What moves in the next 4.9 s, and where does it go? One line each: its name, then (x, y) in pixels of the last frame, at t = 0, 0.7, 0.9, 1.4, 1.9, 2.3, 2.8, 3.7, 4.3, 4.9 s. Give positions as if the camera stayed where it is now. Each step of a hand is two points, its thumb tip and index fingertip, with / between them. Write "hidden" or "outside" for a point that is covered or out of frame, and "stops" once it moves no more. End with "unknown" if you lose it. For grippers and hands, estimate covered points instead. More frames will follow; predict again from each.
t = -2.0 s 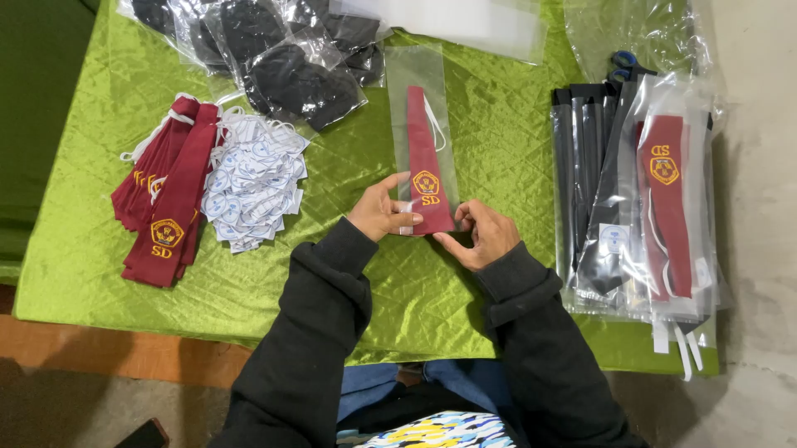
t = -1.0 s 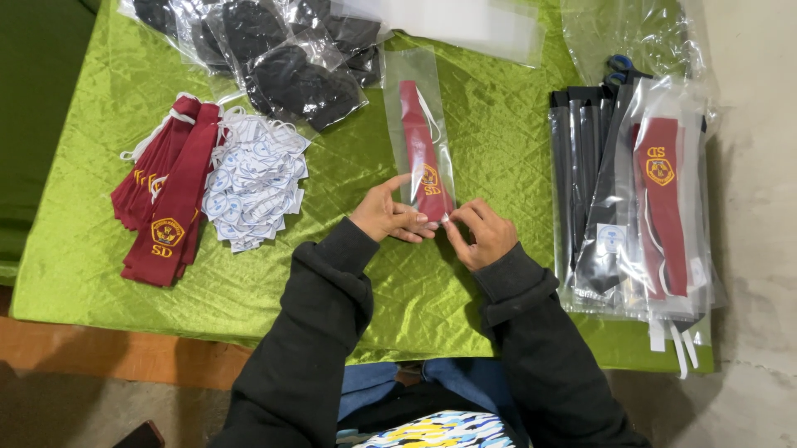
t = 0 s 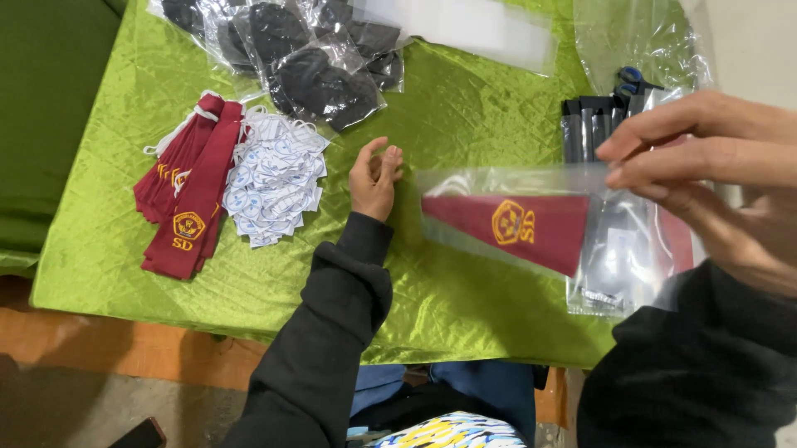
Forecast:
red tie in clear plastic sleeve: (501, 224) (462, 202) (454, 190) (443, 199) (451, 186) (456, 180) (453, 184) stops
left hand: (393, 151)/(388, 141) (456, 192)/(459, 162) (441, 162)/(450, 145) (449, 180)/(443, 149) (450, 213)/(442, 158) (433, 216)/(438, 164) (432, 222)/(433, 185) (434, 223)/(436, 200) (434, 218)/(437, 189) (429, 217)/(434, 190)
right hand: (639, 192)/(615, 172) (543, 75)/(493, 85) (507, 123)/(479, 125) (447, 165)/(449, 164) (470, 146)/(462, 157) (465, 150)/(461, 144) (468, 152)/(458, 141) (474, 153)/(461, 144) (482, 151)/(467, 138) (460, 201)/(450, 165)

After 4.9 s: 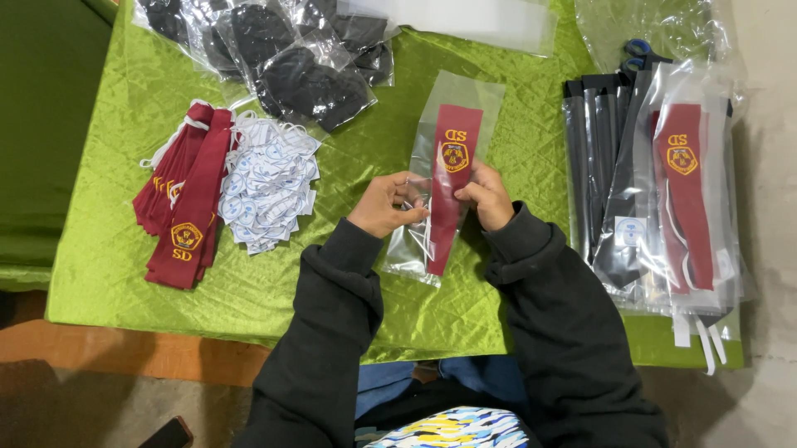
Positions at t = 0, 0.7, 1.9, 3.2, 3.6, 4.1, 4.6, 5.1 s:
red tie in clear plastic sleeve: (450, 182) (444, 185) (440, 187) (440, 208) (437, 207) (437, 207) (415, 162) (408, 149)
left hand: (426, 214)/(429, 186) (423, 210)/(424, 178) (437, 210)/(436, 171) (429, 183)/(415, 127) (426, 179)/(419, 131) (424, 179)/(417, 140) (381, 149)/(365, 126) (305, 150)/(353, 135)
right hand: (458, 195)/(445, 158) (464, 210)/(452, 172) (446, 218)/(448, 177) (455, 181)/(452, 189) (456, 181)/(453, 184) (455, 181)/(451, 185) (439, 216)/(453, 218) (470, 181)/(476, 167)

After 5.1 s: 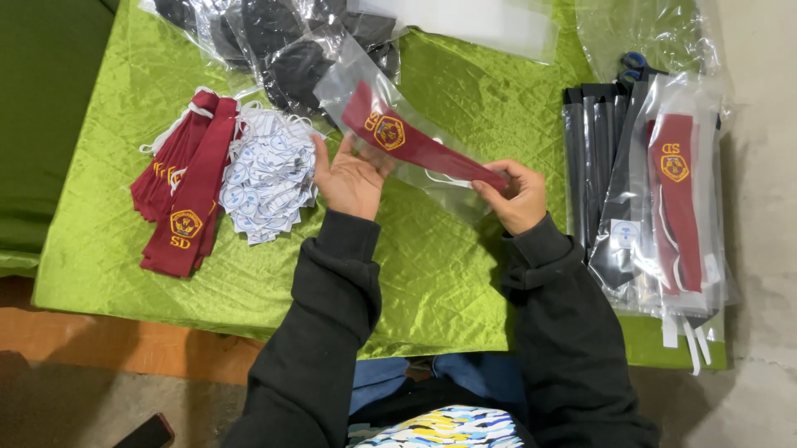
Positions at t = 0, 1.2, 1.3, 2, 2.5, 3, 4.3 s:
red tie in clear plastic sleeve: (413, 146) (460, 193) (451, 177) (451, 202) (444, 184) (576, 165) (661, 190)
left hand: (313, 141)/(360, 129) (449, 200)/(445, 189) (442, 187)/(437, 175) (446, 198)/(443, 139) (443, 183)/(428, 126) (452, 182)/(445, 143) (448, 186)/(447, 163)
right hand: (474, 180)/(480, 167) (539, 146)/(518, 128) (549, 146)/(514, 127) (467, 173)/(476, 146) (460, 183)/(466, 158) (608, 165)/(604, 156) (699, 192)/(724, 173)

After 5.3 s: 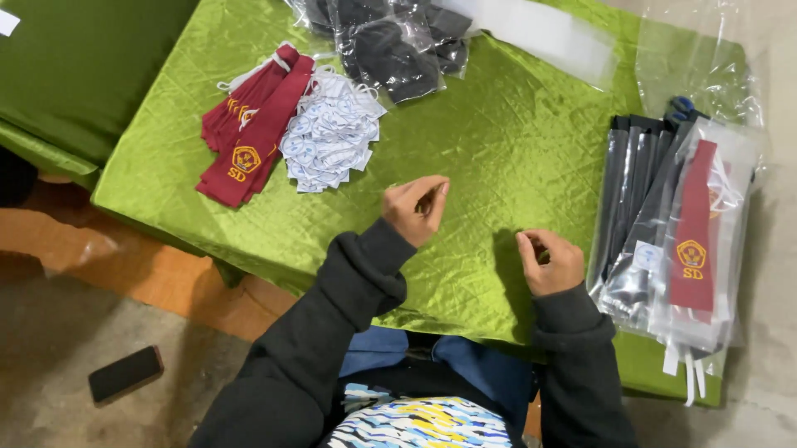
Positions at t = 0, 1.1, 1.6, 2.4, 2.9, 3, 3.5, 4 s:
red SD tie with white elastic loop: (265, 128) (270, 114) (252, 106) (250, 107) (322, 46) (360, 41) (502, 156) (501, 177)
left hand: (444, 186)/(449, 184) (262, 125)/(247, 127) (248, 116)/(220, 138) (255, 107)/(229, 131) (313, 63)/(306, 27) (364, 77)/(346, 9) (494, 167)/(495, 139) (433, 119)/(430, 108)
right hand: (519, 236)/(523, 238) (541, 230)/(537, 234) (540, 230)/(535, 234) (539, 231)/(534, 234) (537, 231)/(533, 235) (532, 230)/(528, 233) (535, 168)/(535, 157) (551, 189)/(542, 162)

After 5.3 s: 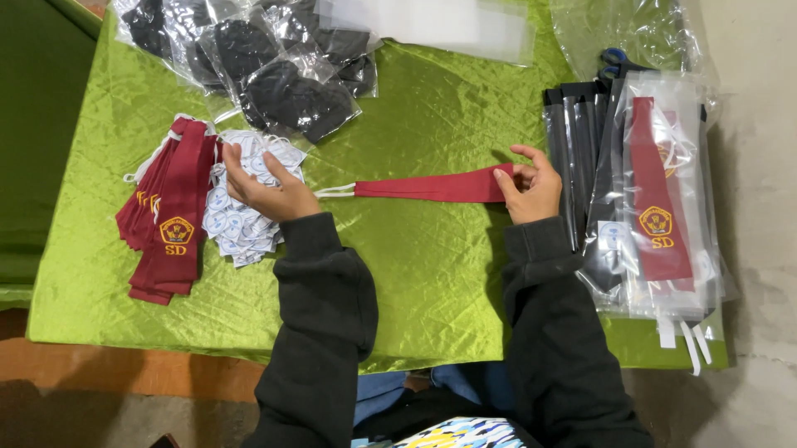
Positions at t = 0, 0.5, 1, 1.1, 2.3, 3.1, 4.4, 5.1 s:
left hand: (263, 154)/(224, 146) (378, 175)/(367, 154) (407, 215)/(394, 185) (414, 222)/(407, 193) (351, 180)/(350, 177) (351, 189)/(352, 161) (445, 229)/(429, 185) (425, 214)/(395, 173)
right hand: (501, 170)/(513, 147) (493, 178)/(498, 160) (495, 184)/(501, 170) (495, 184)/(501, 167) (498, 174)/(505, 156) (494, 180)/(498, 157) (484, 185)/(470, 181) (478, 186)/(473, 176)

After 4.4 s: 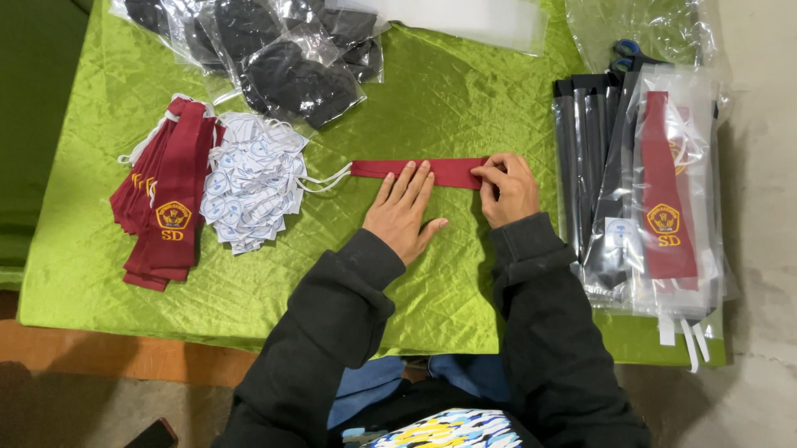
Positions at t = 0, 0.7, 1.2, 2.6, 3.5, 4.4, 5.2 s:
left hand: (448, 221)/(432, 175) (427, 205)/(398, 162) (369, 175)/(367, 155) (363, 171)/(364, 163) (366, 173)/(365, 162) stops
right hand: (488, 176)/(474, 172) (482, 178)/(477, 168) (488, 173)/(497, 151) (490, 169)/(495, 156) stops

